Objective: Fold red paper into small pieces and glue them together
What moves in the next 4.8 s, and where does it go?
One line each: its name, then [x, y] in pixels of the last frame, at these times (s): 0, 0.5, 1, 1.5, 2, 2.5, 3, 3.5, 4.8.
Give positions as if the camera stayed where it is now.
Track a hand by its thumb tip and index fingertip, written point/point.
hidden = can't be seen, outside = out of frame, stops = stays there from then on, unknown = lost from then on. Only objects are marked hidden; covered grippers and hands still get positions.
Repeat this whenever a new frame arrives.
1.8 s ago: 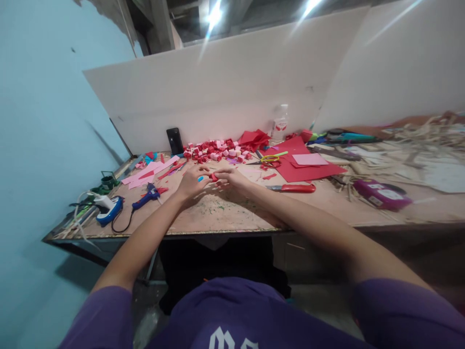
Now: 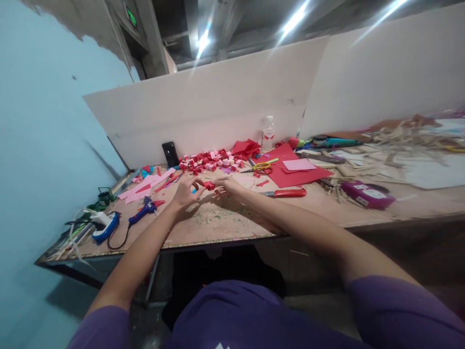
left hand: [205, 187]/[203, 185] [208, 187]/[206, 188] [208, 190]/[207, 188] [209, 194]/[208, 191] [210, 194]/[210, 190] [210, 194]/[211, 190] [206, 188]/[207, 186] [204, 185]/[200, 185] [205, 186]/[204, 186]

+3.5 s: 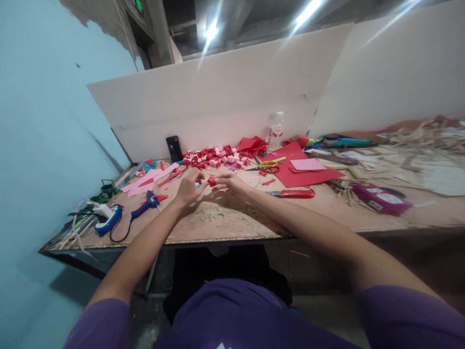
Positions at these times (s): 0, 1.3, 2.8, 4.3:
left hand: [209, 182]/[205, 182] [209, 184]/[209, 184] [212, 188]/[210, 180] [212, 191]/[212, 185]

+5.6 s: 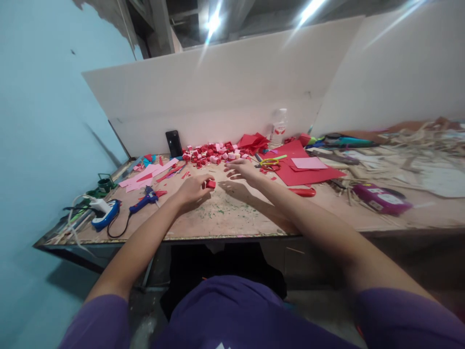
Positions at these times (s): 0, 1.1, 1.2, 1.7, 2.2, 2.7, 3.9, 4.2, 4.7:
small red folded paper cube: [211, 184] [212, 197] stops
small red paper strip: [267, 181] [267, 181] [267, 181] [266, 174] [230, 177] [217, 179] [217, 184] stops
left hand: [211, 188]/[214, 182] [216, 204]/[216, 197] [217, 203]/[216, 197] [216, 200]/[215, 198] [215, 189]/[216, 186] [215, 183]/[214, 180] [212, 196]/[215, 188] [198, 174]/[197, 176] [148, 204]/[144, 198]
right hand: [225, 166]/[226, 168] [264, 166]/[260, 165] [267, 172]/[262, 171] [266, 175]/[266, 174] [234, 178]/[233, 177] [219, 182]/[217, 181] [217, 185]/[217, 185] stops

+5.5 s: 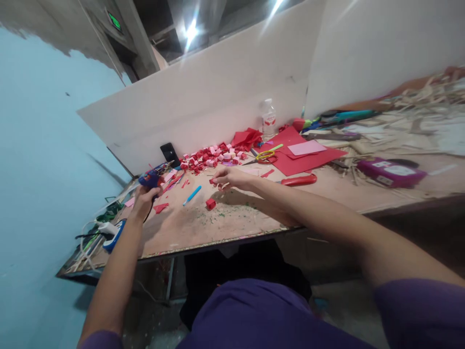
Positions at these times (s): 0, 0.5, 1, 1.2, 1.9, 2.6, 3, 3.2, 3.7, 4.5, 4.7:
blue hot glue gun: [150, 178] [176, 187] [173, 190] stops
left hand: [160, 187]/[162, 183] [189, 191]/[187, 197] [189, 195]/[181, 206] stops

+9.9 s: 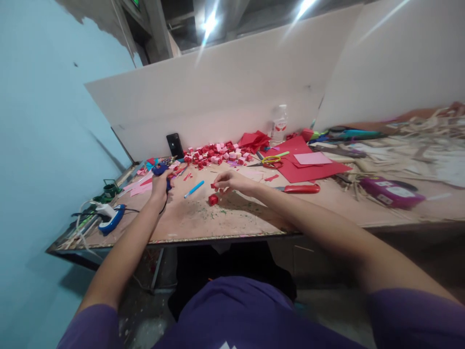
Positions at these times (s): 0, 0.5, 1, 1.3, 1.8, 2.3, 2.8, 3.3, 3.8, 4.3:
small red folded paper cube: [213, 200] [213, 200] [213, 200] [213, 200] [209, 190] [208, 184] stops
blue hot glue gun: [160, 170] [134, 167] [145, 206] stops
small red paper strip: [213, 185] [214, 184] [215, 183] [218, 178] [217, 176] [214, 179] [214, 181] stops
left hand: [173, 171]/[172, 175] [140, 178]/[136, 174] [139, 213]/[142, 203] [192, 200]/[198, 192] [213, 197]/[212, 191] [212, 191]/[208, 185] stops
right hand: [213, 187]/[214, 188] [214, 187]/[216, 187] [214, 184]/[216, 186] [216, 180]/[219, 181] [218, 178]/[219, 178] [215, 180]/[217, 179] [214, 182]/[215, 181] [214, 180]/[216, 180] [214, 181]/[215, 183] [214, 182]/[215, 184]

